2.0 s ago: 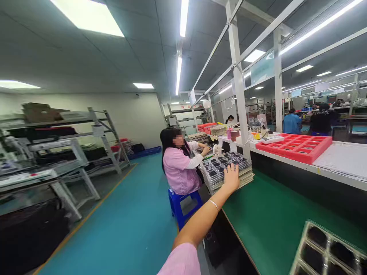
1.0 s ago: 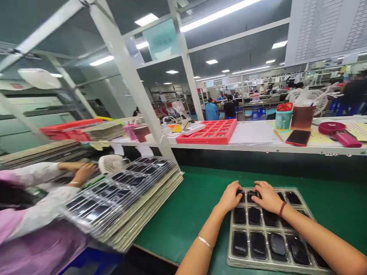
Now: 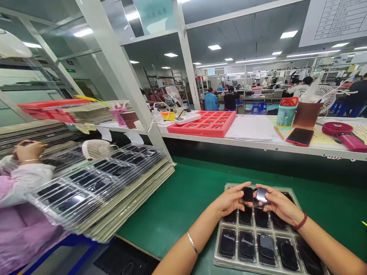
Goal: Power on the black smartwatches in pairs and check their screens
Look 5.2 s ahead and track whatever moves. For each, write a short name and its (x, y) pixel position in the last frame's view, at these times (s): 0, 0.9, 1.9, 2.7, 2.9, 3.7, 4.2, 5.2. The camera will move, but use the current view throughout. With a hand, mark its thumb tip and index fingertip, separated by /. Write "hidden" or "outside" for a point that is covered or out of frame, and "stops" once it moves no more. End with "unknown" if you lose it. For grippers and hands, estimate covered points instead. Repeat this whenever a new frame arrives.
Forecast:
left hand: (246, 193)/(251, 184) (250, 199)/(251, 186) (252, 200)/(253, 193) (251, 200)/(252, 193) (251, 200)/(253, 193) (245, 198)/(251, 191) (249, 196)/(251, 191) (249, 199)/(253, 191)
right hand: (265, 195)/(257, 186) (262, 197)/(256, 187) (260, 199)/(256, 196) stops

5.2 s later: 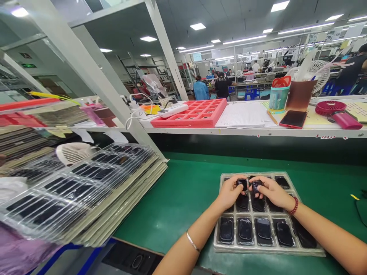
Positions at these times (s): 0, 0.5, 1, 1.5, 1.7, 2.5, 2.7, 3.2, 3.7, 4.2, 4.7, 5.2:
left hand: (244, 187)/(247, 180) (244, 188)/(247, 181) (244, 188)/(248, 181) (244, 188)/(246, 179) (244, 188)/(246, 179) (244, 188)/(246, 179) (243, 191)/(246, 179) (243, 189)/(248, 180) (247, 189)/(244, 171) (248, 191)/(247, 178) (248, 191)/(247, 180) (244, 189)/(246, 177)

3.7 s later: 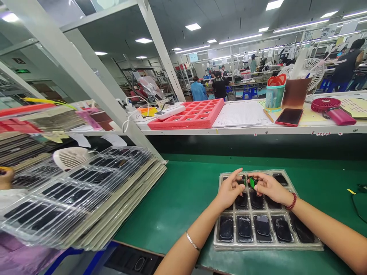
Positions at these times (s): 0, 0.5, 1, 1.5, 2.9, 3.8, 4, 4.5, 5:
black smartwatch: (241, 182) (242, 183) (242, 182) (241, 180) (227, 182) stops
black smartwatch: hidden hidden hidden hidden (255, 178) (250, 184) stops
black smartwatch: hidden hidden hidden hidden (265, 177) (264, 180) (261, 183) (262, 179) (264, 180)
left hand: (245, 186)/(242, 169) (246, 189)/(245, 176) (246, 189)/(246, 178) (242, 186)/(244, 175) (258, 180)/(253, 173) (254, 186)/(253, 175) (253, 185)/(252, 177) (250, 191)/(252, 173) (251, 190)/(251, 170)
right hand: (253, 187)/(247, 175) (252, 190)/(247, 179) (252, 190)/(247, 179) (254, 186)/(247, 176) (262, 178)/(266, 176) (267, 183)/(258, 176) (264, 186)/(256, 178) (263, 185)/(256, 173) (265, 185)/(257, 174)

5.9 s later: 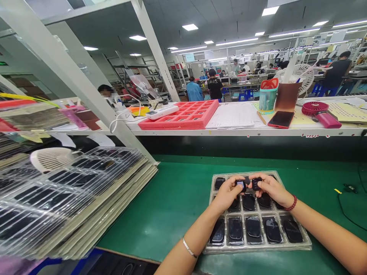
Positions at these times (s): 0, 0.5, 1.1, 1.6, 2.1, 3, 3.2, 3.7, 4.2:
right hand: (256, 184)/(250, 179) (253, 187)/(249, 182) (253, 187)/(248, 183) (253, 188)/(248, 184) (254, 190)/(248, 181) (254, 189)/(248, 180) (254, 187)/(248, 182) (255, 191)/(248, 181) (253, 188)/(248, 183)

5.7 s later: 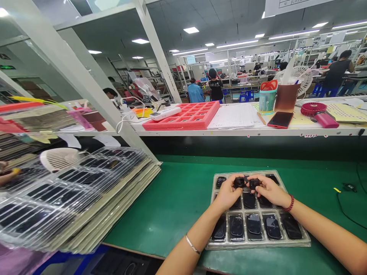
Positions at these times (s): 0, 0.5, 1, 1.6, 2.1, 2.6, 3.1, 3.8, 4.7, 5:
left hand: (241, 191)/(245, 178) (242, 191)/(245, 177) (242, 193)/(245, 177) (242, 189)/(245, 180) (238, 192)/(245, 178) (241, 190)/(245, 179) (243, 189)/(245, 177) (246, 185)/(246, 184) (243, 189)/(246, 177) (243, 191)/(246, 178)

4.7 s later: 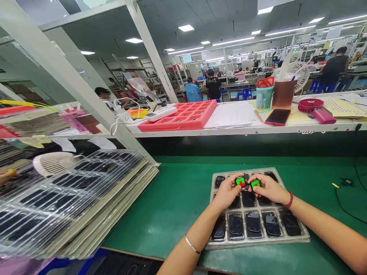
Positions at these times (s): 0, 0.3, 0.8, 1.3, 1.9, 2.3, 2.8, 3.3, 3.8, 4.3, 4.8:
black smartwatch: (240, 182) (239, 181) (237, 181) (237, 182) (238, 180) (238, 181) (235, 175) (236, 174) (242, 179) stops
black smartwatch: (255, 184) (254, 184) (254, 183) (254, 184) (253, 182) (253, 182) (254, 174) (258, 169) (255, 179) (255, 182) (255, 179)
left hand: (242, 186)/(244, 174) (242, 188)/(244, 175) (242, 183)/(244, 176) (241, 188)/(243, 174) (242, 186)/(242, 174) (240, 189)/(243, 174) (240, 181)/(239, 170) (234, 174)/(239, 171) (243, 186)/(243, 172) stops
right hand: (252, 189)/(248, 182) (252, 190)/(247, 181) (254, 190)/(248, 182) (254, 190)/(248, 182) (255, 190)/(246, 179) (255, 189)/(246, 179) (256, 180)/(250, 169) (262, 169)/(253, 169) (253, 187)/(249, 177) stops

